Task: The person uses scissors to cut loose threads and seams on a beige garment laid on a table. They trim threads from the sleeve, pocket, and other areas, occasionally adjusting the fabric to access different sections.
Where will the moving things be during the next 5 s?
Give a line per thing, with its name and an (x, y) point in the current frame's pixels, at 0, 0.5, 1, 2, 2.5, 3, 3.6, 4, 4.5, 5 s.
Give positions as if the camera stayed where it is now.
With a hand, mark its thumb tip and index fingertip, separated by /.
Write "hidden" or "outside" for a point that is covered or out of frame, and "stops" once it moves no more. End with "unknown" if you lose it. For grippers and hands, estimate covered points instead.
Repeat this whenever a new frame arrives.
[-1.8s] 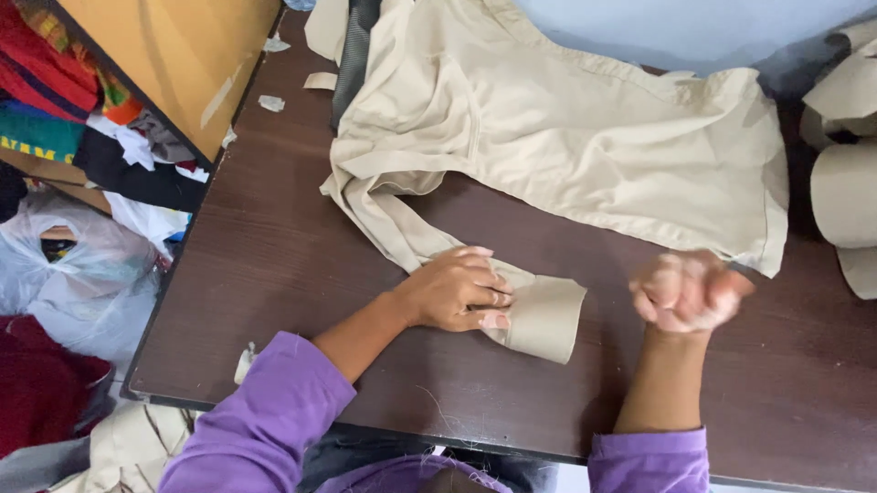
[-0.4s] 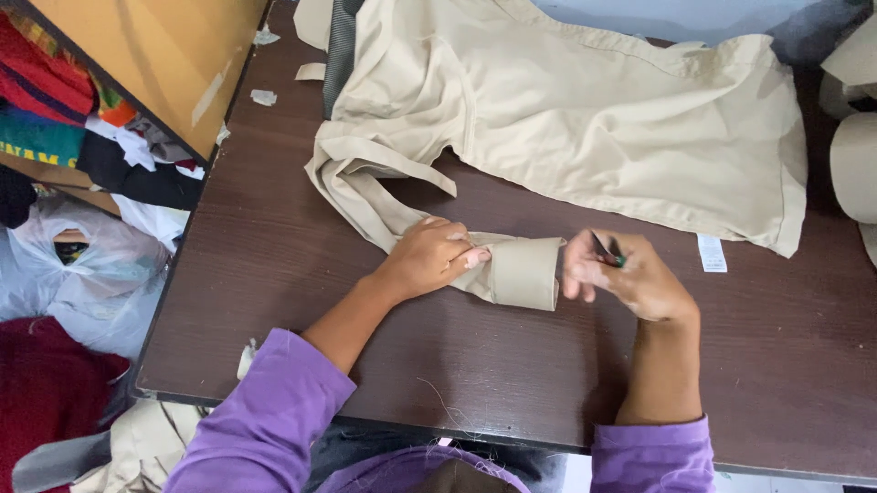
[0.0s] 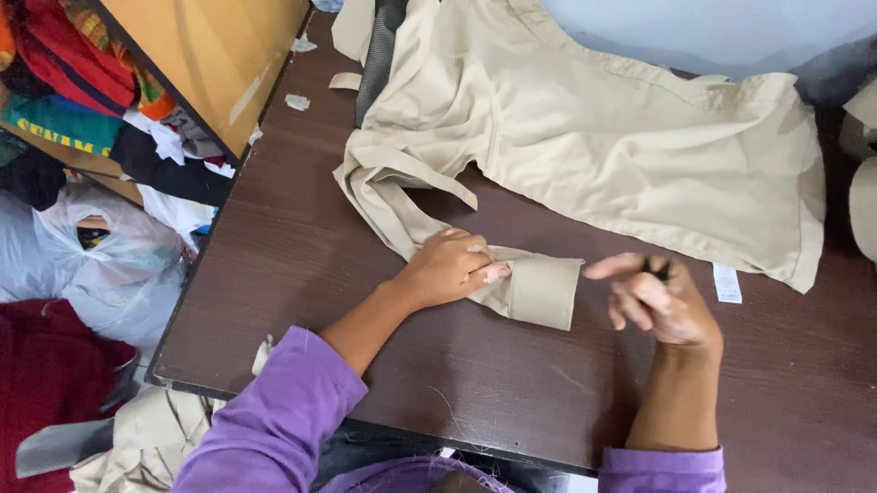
beige shirt: (575, 130) (576, 133) (589, 120) (564, 127) (480, 150) (525, 229) (502, 220) (505, 220) (515, 218) (553, 225)
black thread snips: (656, 270) (601, 271) (699, 220) (801, 284) hidden hidden (602, 224) (600, 223) (600, 226) (674, 234)
left hand: (499, 272)/(485, 270) (503, 284)/(492, 271) (327, 237)/(324, 240) (357, 102)/(344, 110) (207, 112)/(234, 78) (402, 292)/(417, 264) (420, 295)/(421, 281) (414, 273)/(413, 281) (389, 278)/(400, 286) (376, 251)/(363, 255)
right hand: (630, 283)/(594, 275) (568, 271)/(550, 288) (673, 214)/(649, 218) (767, 299)/(780, 281) (766, 275)/(760, 262) (654, 214)/(662, 193) (595, 225)/(597, 213) (593, 224)/(592, 216) (594, 226)/(598, 210) (669, 238)/(679, 221)

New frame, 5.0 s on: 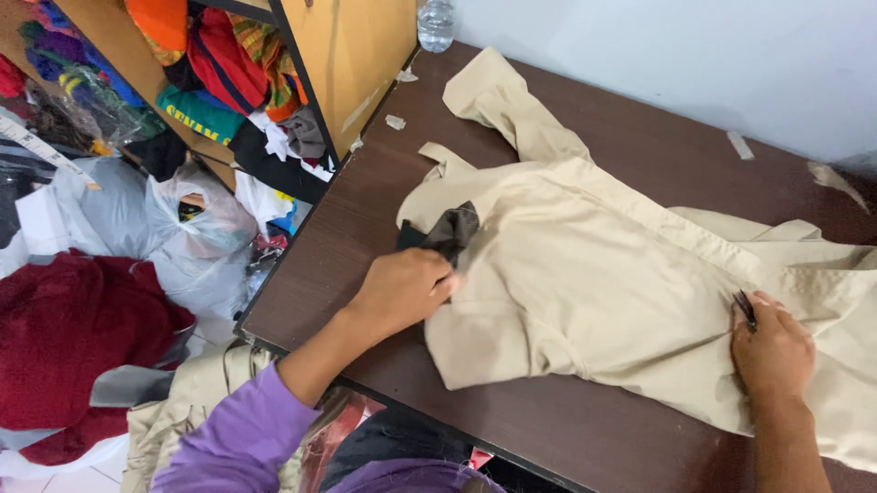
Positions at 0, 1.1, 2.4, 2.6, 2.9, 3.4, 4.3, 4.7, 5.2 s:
beige shirt: (623, 281) (638, 297) (622, 289) (630, 288) (625, 280) (621, 280) (625, 277) (623, 279) (616, 276)
black thread snips: (745, 311) (674, 396) (541, 226) (548, 227) (524, 240) (515, 247) (506, 257) (513, 259) (478, 281)
left hand: (456, 276)/(441, 278) (465, 195)/(475, 191) (473, 233)/(485, 221) (478, 237)/(486, 214) (481, 247)/(486, 228) (477, 227)/(478, 224) (475, 219)/(481, 221) (476, 228)/(483, 227) (459, 217)/(463, 219)
right hand: (740, 314)/(752, 298) (663, 338)/(659, 342) (509, 231)/(508, 231) (516, 228)/(513, 229) (493, 233)/(496, 246) (485, 240)/(490, 252) (488, 239)/(499, 230) (498, 234)/(504, 229) (457, 263)/(459, 248)

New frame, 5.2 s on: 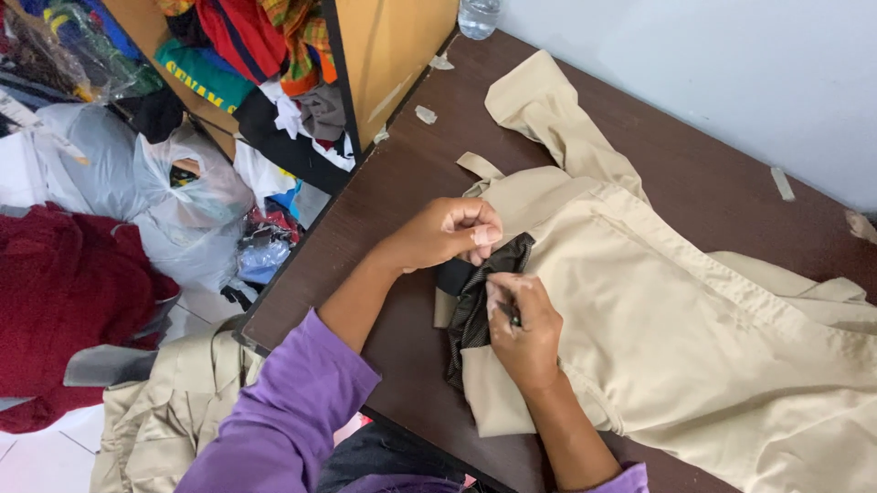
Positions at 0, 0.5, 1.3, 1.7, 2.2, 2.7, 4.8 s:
beige shirt: (671, 329) (662, 332) (660, 330) (664, 329) (703, 326) (747, 347) (687, 206)
black thread snips: (513, 312) (490, 348) (497, 296) (504, 299) (510, 286) (528, 284) hidden
left hand: (497, 236)/(499, 238) (500, 241)/(500, 246) (487, 233)/(485, 237) (482, 232)/(482, 237) (107, 330)/(118, 327) (275, 316)/(306, 325) (442, 161)/(460, 158)
right hand: (490, 288)/(495, 273) (465, 311)/(486, 288) (478, 284)/(486, 292) (482, 280)/(487, 289) (492, 272)/(501, 270) (506, 278)/(522, 266) unknown

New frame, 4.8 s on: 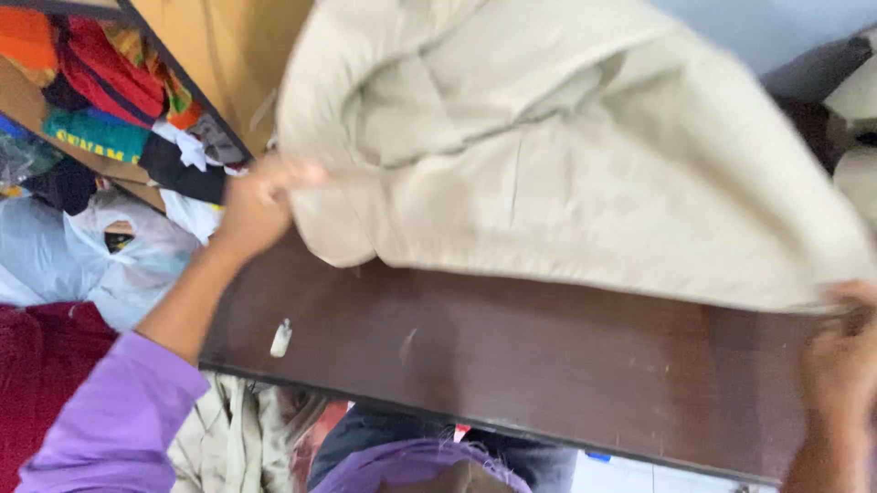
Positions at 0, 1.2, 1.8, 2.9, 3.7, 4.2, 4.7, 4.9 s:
beige shirt: (548, 157) (521, 184) (521, 184) (477, 186) (485, 186) (502, 176) stops
black thread snips: hidden (414, 301) (397, 341) (387, 453) (392, 332) (399, 371) (361, 376) (375, 387)
left hand: (302, 182)/(317, 174) (355, 302)/(354, 274) (373, 313)/(380, 303) (377, 313)/(392, 308) (378, 317)/(391, 313) (373, 312)/(386, 306) (378, 308)/(389, 305) (382, 311)/(395, 304)

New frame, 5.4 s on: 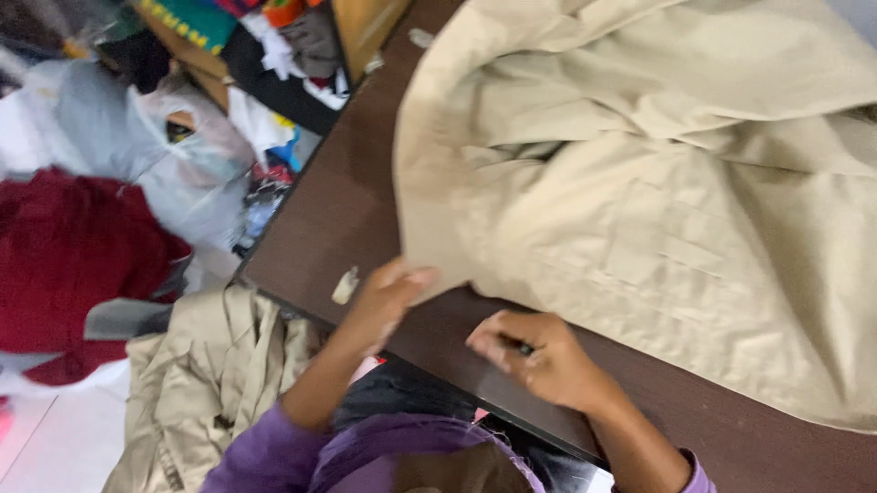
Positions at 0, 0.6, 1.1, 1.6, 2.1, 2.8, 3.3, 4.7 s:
beige shirt: (665, 171) (667, 187) (678, 174) (670, 172) (665, 166) (660, 163) (662, 158) (685, 169)
black thread snips: (518, 346) (716, 250) (731, 248) (639, 221) (703, 237) (638, 237) (600, 220) (657, 225)
left hand: (429, 276)/(437, 255) (589, 223)/(621, 204) (592, 215)/(613, 182) (585, 224)/(600, 200) (577, 219)/(595, 194) (572, 205)/(573, 206) (570, 212)/(576, 208) (609, 242)/(591, 250)
right hand: (478, 342)/(471, 343) (709, 253)/(730, 246) (713, 238)/(718, 233) (639, 237)/(647, 227) (657, 241)/(660, 244) (643, 247)/(627, 252) (600, 237)/(606, 229) (647, 236)/(663, 230)

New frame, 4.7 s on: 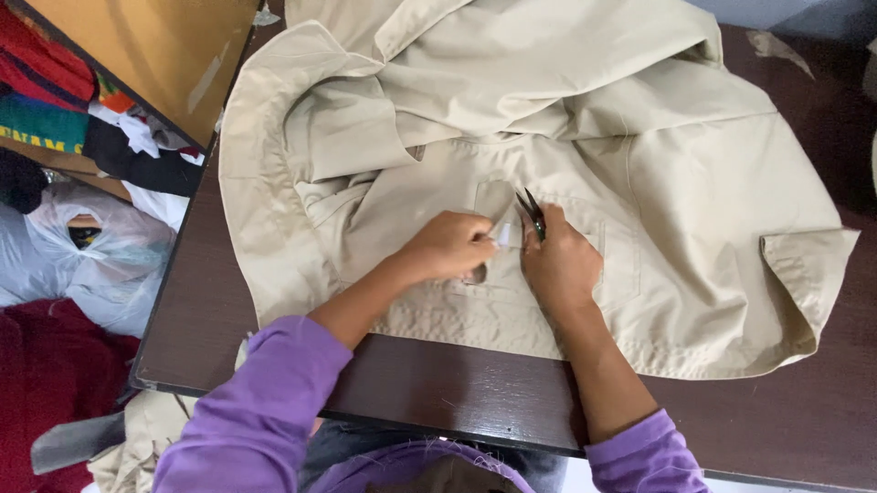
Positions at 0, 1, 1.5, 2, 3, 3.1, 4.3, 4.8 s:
beige shirt: (534, 157) (539, 163) (526, 164) (518, 167) stops
black thread snips: (533, 215) (533, 222) (515, 236) (515, 245) (499, 260) (494, 261) (534, 238) (537, 235)
left hand: (484, 250)/(475, 261) (482, 247)/(482, 226) (463, 241)/(459, 236) (462, 247)/(470, 237) (456, 241)/(456, 237) (458, 240)/(456, 236) (463, 236)/(467, 231) (471, 246)/(471, 245)
right hand: (527, 228)/(541, 218) (531, 237)/(538, 217) (501, 242)/(509, 221) (506, 251)/(510, 224) (488, 266)/(493, 249) (485, 267)/(491, 254) (514, 241)/(519, 225) (522, 238)/(529, 215)

